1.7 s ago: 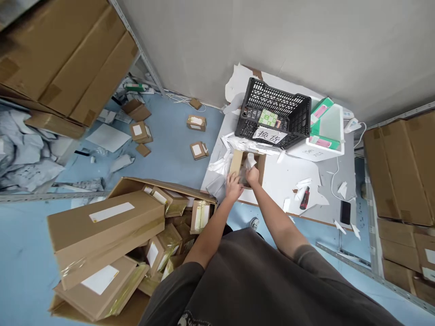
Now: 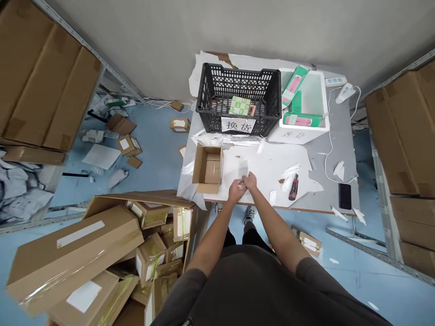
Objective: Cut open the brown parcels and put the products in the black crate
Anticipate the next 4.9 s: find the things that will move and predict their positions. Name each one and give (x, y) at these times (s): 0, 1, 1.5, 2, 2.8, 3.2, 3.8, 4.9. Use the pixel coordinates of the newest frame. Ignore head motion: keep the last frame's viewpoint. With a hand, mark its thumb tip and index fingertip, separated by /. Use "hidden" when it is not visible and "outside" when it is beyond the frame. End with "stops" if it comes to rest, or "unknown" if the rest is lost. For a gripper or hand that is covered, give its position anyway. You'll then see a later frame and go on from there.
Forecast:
white wrapping sheet: (241, 174) (241, 168) (247, 181) (244, 178) stops
green and yellow product pack: (243, 171) (255, 177) (260, 179) (260, 174) (255, 175) (254, 174) (253, 175) (253, 150)
left hand: (245, 186)/(245, 183) (250, 181)/(249, 179) (242, 193)/(242, 183) (236, 195)/(235, 184) (238, 187)/(239, 182) (259, 179)/(254, 170) (254, 178)/(252, 178) (261, 168)/(255, 152)
right hand: (242, 177)/(243, 176) (251, 172)/(251, 172) (264, 179)/(265, 175) (255, 182)/(264, 173) (257, 180)/(266, 170) (283, 178)/(282, 176) (259, 179)/(260, 175) (259, 169)/(256, 162)

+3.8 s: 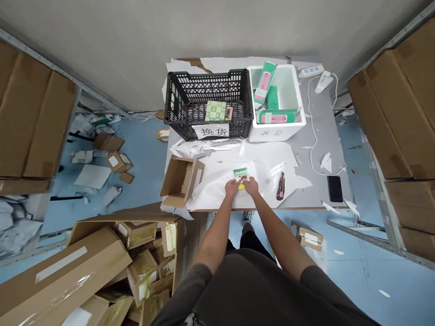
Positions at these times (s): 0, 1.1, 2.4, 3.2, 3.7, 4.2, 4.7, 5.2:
white wrapping sheet: (221, 186) (221, 186) (221, 186) (221, 186) (221, 186) (221, 186) (234, 186) (235, 186)
green and yellow product pack: (241, 177) (229, 151) (224, 146) (225, 126) (222, 110) (227, 113) stops
left hand: (239, 182)/(238, 182) (225, 179)/(219, 163) (199, 173)/(202, 155) (211, 157)/(207, 128) (214, 111)/(211, 85) (213, 163)/(212, 145) (212, 205)/(210, 193) (216, 197)/(219, 194)
right hand: (244, 182)/(246, 178) (218, 183)/(220, 173) (224, 181)/(232, 162) (215, 157)/(209, 129) (229, 102)/(231, 79) (241, 148)/(243, 130) (250, 192)/(255, 185) (251, 186)/(249, 189)

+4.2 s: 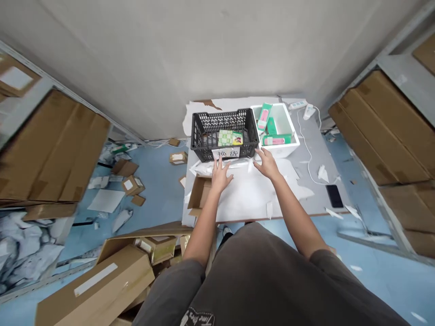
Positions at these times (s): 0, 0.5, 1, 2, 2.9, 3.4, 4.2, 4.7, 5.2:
open small cardboard box: (199, 195) (199, 195) (199, 195) (207, 193) (228, 178) (363, 217) hidden hidden hidden
white wrapping sheet: (245, 193) (249, 198) (248, 198) (211, 200) (231, 183) (340, 211) hidden hidden hidden
left hand: (233, 177)/(231, 163) (230, 216)/(227, 205) (233, 208)/(235, 206) (198, 215)/(198, 202) (225, 204)/(226, 203) (352, 241)/(350, 237) (407, 292)/(423, 284) (304, 235)/(305, 218) outside
right hand: (254, 163)/(255, 150) (262, 203)/(266, 196) (262, 197)/(261, 200) unknown

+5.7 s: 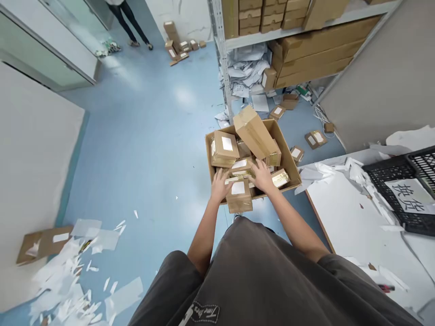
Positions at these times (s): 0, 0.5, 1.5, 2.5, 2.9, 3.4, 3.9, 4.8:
small taped brown parcel with white label: (239, 195) (241, 193) (385, 215) (358, 217) (357, 211) (355, 210) (353, 210) (357, 207)
left hand: (232, 181)/(228, 171) (241, 207)/(235, 193) (350, 216)/(363, 210) unknown
right hand: (249, 174)/(250, 161) (249, 205)/(247, 193) (359, 230)/(370, 226) (336, 212)/(354, 216) (346, 214)/(357, 219) (336, 215)/(344, 213) (335, 218)/(342, 214) (347, 214)/(346, 218)

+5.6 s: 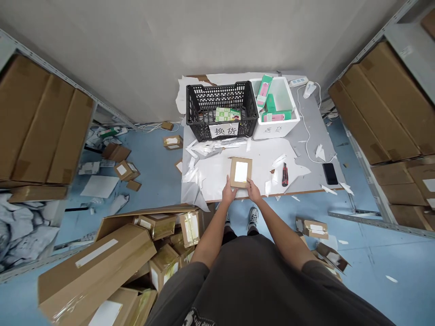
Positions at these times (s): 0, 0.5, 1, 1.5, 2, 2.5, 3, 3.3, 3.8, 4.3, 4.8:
small taped brown parcel with white label: (241, 172) (239, 172) (245, 173) (233, 175) (240, 176) (238, 175) (236, 164) (236, 164) (234, 164) (234, 161) (232, 157)
left hand: (236, 189)/(229, 175) (239, 194)/(243, 184) (240, 189)/(239, 177) (239, 193)/(242, 184) (235, 193)/(234, 182) (232, 179)/(230, 172) (233, 175)/(230, 162) (232, 174)/(230, 161) (231, 167)/(224, 155) (229, 179)/(229, 166) (229, 163)/(224, 153)
right hand: (247, 186)/(245, 178) (248, 181)/(248, 177) (249, 183)/(253, 174) (246, 185)/(245, 178) (247, 192)/(244, 185) (246, 175)/(244, 170) (243, 173)/(242, 164) (244, 172)/(241, 163) (242, 162)/(241, 152) (243, 176)/(239, 170) (240, 156)/(237, 150)

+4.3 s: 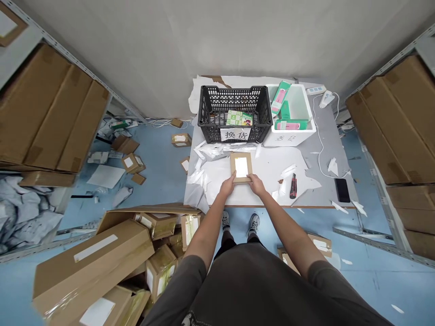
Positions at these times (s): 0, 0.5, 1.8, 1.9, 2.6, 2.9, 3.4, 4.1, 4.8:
small taped brown parcel with white label: (241, 167) (240, 163) (240, 161) (239, 162) (239, 171) (240, 172) (239, 166) (235, 169) (233, 174)
left hand: (235, 185)/(236, 171) (237, 169)/(233, 158) (233, 180)/(230, 166) (234, 180)/(229, 166) (233, 172)/(228, 163) (233, 172)/(228, 164) (238, 174)/(232, 162) (235, 183)/(218, 172) (233, 193)/(231, 178)
right hand: (250, 183)/(246, 177) (249, 163)/(246, 156) (246, 177)/(244, 167) (246, 177)/(244, 169) (248, 168)/(248, 161) (249, 167)/(248, 162) (246, 176)/(246, 164) (243, 182)/(238, 169) (240, 192)/(238, 180)

